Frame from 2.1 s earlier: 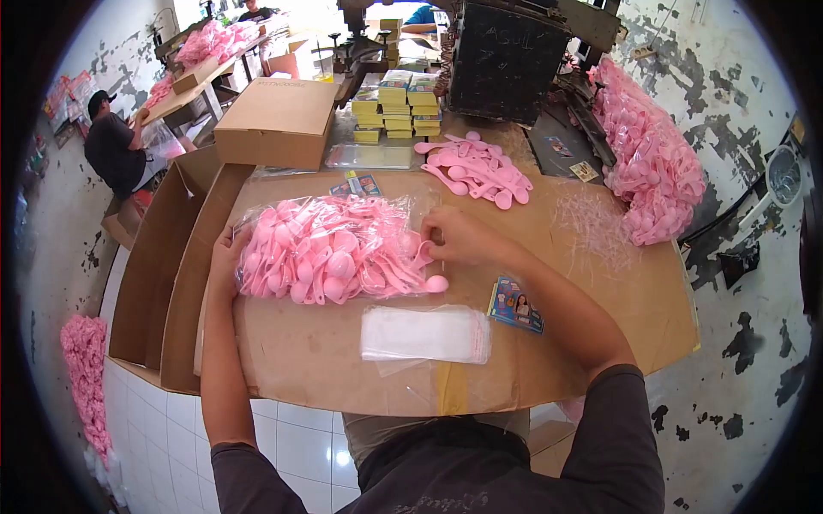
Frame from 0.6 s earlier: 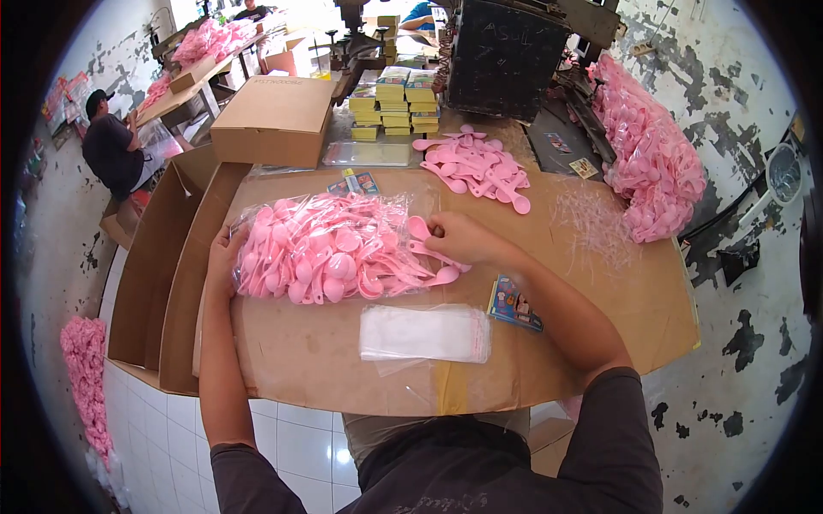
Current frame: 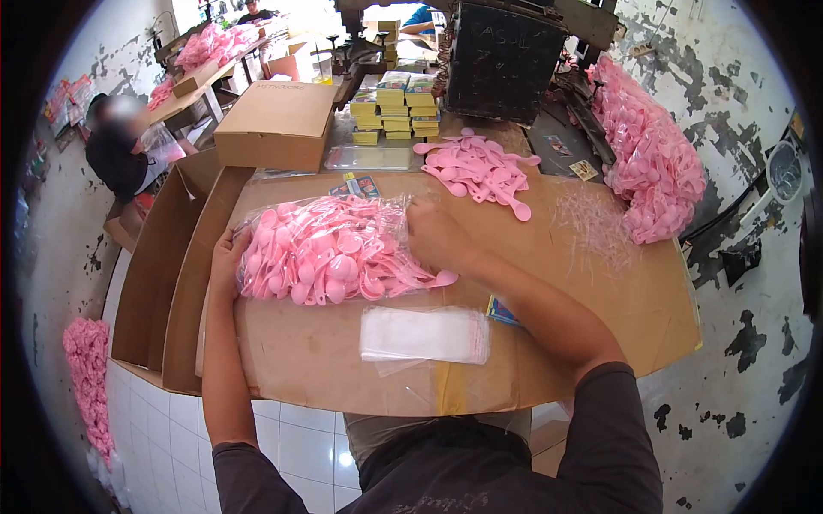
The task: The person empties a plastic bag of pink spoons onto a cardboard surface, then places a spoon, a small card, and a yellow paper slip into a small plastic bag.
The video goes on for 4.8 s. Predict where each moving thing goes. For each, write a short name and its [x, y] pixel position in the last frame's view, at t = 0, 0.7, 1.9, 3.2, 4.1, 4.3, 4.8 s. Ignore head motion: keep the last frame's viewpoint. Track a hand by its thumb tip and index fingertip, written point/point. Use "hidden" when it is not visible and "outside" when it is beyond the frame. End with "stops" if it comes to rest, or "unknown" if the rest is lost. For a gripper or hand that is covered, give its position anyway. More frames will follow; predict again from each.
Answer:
small bunch of pink spoons: hidden [417, 257] [417, 254] [469, 192] hidden hidden hidden
small bunch of pink spoons: hidden hidden hidden hidden [423, 221] [451, 188] hidden
pink plastic spoon: hidden hidden hidden hidden hidden [439, 257] [436, 232]
left hand: [246, 229]/[253, 224] [229, 223]/[245, 220] [231, 224]/[250, 217] [239, 226]/[246, 220] stops
right hand: [407, 232]/[406, 225] [478, 174]/[485, 157] [414, 261]/[412, 238] [482, 201]/[482, 193] [433, 232]/[431, 219] [473, 200]/[470, 185] [444, 249]/[439, 238]

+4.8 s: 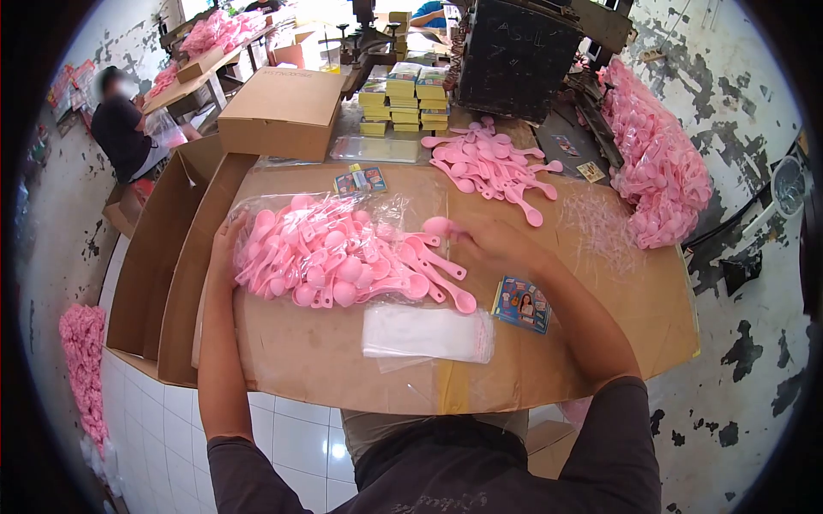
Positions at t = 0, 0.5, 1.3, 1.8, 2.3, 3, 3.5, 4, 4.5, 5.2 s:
pink plastic spoon: [444, 227] [497, 166] hidden hidden hidden hidden hidden hidden hidden hidden
pair of pink spoons: [451, 292] [451, 292] [489, 179] hidden hidden hidden hidden hidden hidden hidden
pink plastic spoon: hidden hidden hidden hidden hidden [445, 235] [496, 151] hidden hidden hidden
small bunch of pink spoons: hidden hidden hidden hidden hidden hidden [430, 263] [452, 245] hidden hidden
left hand: [243, 214]/[251, 209] [243, 214]/[252, 208] [243, 215]/[251, 209] [244, 214]/[252, 212] [246, 213]/[253, 212] [243, 213]/[251, 216] [245, 214]/[253, 209] [248, 227]/[249, 205] [264, 226]/[268, 215] [258, 219]/[259, 208]
right hand: [452, 246]/[447, 235] [494, 184]/[503, 158] [488, 183]/[489, 169] [441, 207]/[431, 199] [433, 229]/[428, 211] [448, 257]/[451, 254] [496, 167]/[504, 158] [474, 243]/[471, 236] [420, 247]/[424, 226] [432, 286]/[417, 259]

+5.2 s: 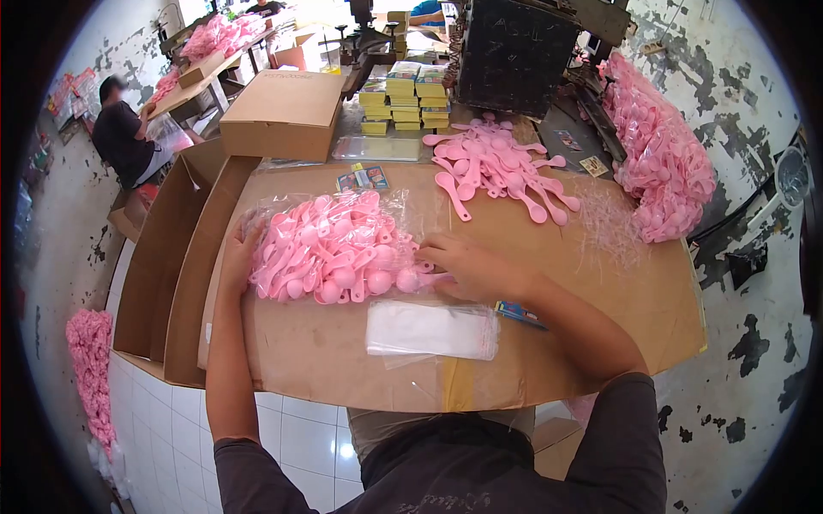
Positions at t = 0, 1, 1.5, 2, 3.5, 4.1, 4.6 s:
small bunch of pink spoons: hidden [417, 253] [451, 233] hidden hidden hidden hidden
pink plastic spoon: hidden hidden hidden hidden hidden [408, 244] [427, 237]
left hand: [261, 220]/[262, 209] [275, 232]/[262, 207] [270, 224]/[262, 209] [272, 225]/[263, 206] stops
right hand: [434, 283]/[420, 256] [424, 264]/[410, 246] [477, 233]/[471, 222] [424, 238]/[414, 218] [424, 256]/[404, 241] [435, 259]/[409, 245] [438, 238]/[430, 229]

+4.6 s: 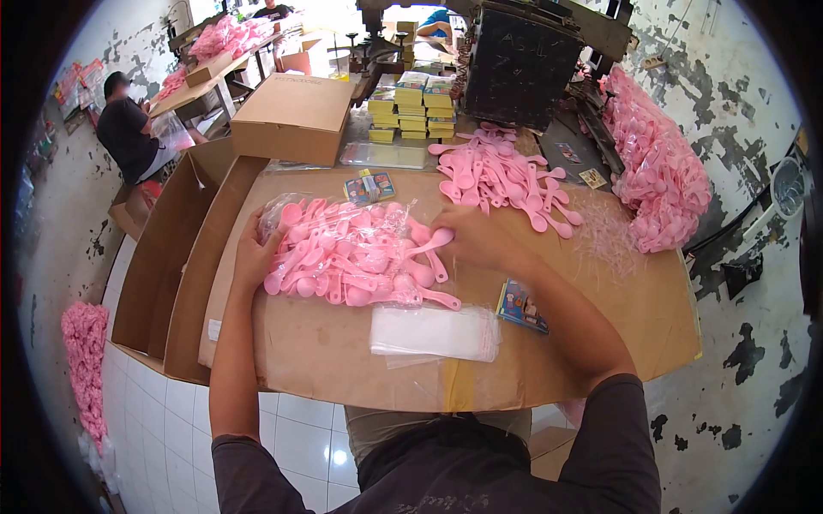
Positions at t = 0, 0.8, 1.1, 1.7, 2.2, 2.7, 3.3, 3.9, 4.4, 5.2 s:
small bunch of pink spoons: hidden [429, 243] [431, 271] [465, 200] hidden hidden hidden hidden hidden hidden
small bunch of pink spoons: hidden hidden hidden hidden hidden hidden hidden hidden [402, 233] [426, 235]
right hand: [442, 243]/[435, 234] [442, 243]/[437, 229] [432, 259]/[431, 248] [478, 211]/[476, 196] [423, 268]/[410, 247] [505, 176]/[505, 156] [415, 244]/[419, 231] [510, 160]/[517, 146] [394, 250]/[392, 238] [449, 224]/[443, 218]

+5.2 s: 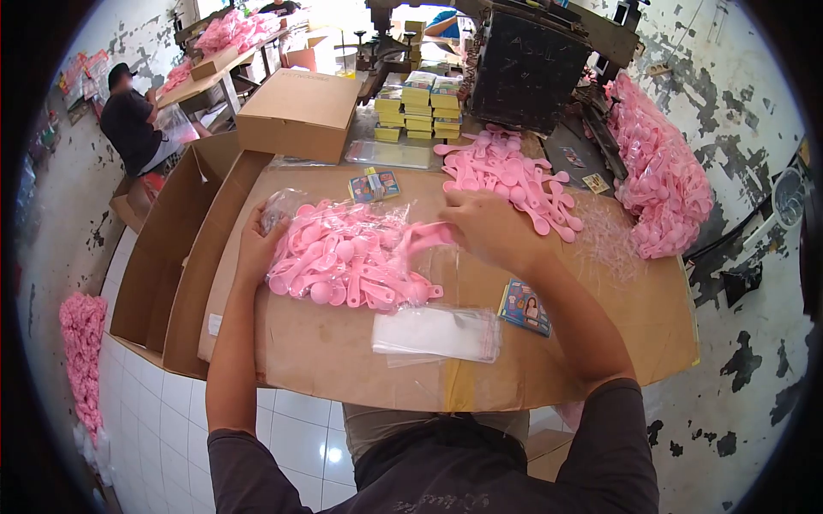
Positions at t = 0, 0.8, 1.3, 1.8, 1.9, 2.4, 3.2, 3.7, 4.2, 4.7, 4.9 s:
pink plastic spoon: hidden hidden hidden hidden hidden hidden hidden [432, 236] [439, 248] [498, 165] hidden
right hand: [454, 224]/[448, 219] [411, 241]/[407, 232] [511, 172]/[510, 154] [406, 254]/[400, 242] [418, 255]/[408, 238] [518, 173]/[517, 160] [424, 256]/[425, 250] [444, 247]/[436, 243] [447, 238]/[444, 226] [493, 173]/[490, 155] [433, 268]/[418, 248]

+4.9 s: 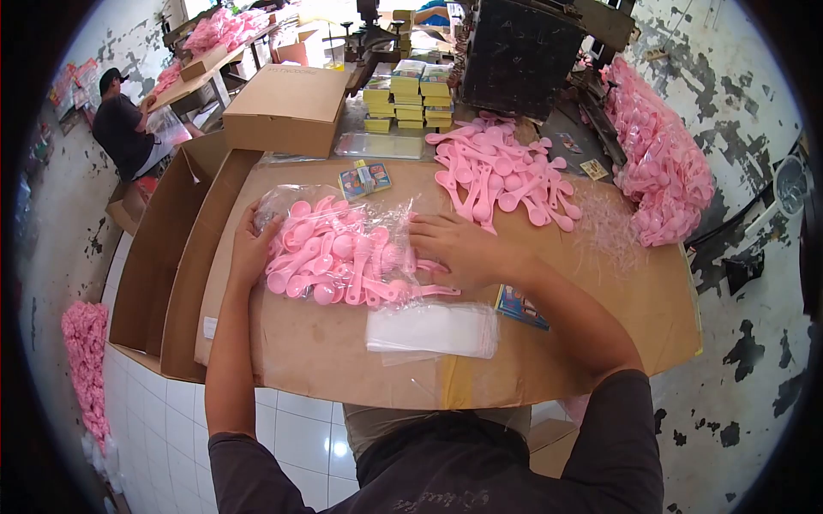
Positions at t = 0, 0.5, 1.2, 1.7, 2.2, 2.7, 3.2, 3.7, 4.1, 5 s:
small bunch of pink spoons: [415, 257] [485, 145] hidden hidden hidden hidden hidden hidden hidden hidden
pair of pink spoons: [422, 290] [422, 290] [422, 290] [409, 286] [395, 280] [507, 171] hidden hidden hidden hidden
pink plastic spoon: hidden hidden hidden hidden hidden [412, 228] [400, 226] [475, 186] hidden hidden
small bunch of pink spoons: hidden hidden hidden hidden hidden hidden hidden hidden [389, 255] [502, 140]
right hand: [426, 262]/[410, 242] [493, 178]/[484, 166] [427, 250]/[426, 239] [435, 282]/[427, 263] [430, 290]/[432, 278] [510, 186]/[496, 166] [423, 233]/[421, 223] [479, 194]/[470, 179] [411, 255]/[407, 249] [508, 155]/[509, 137]

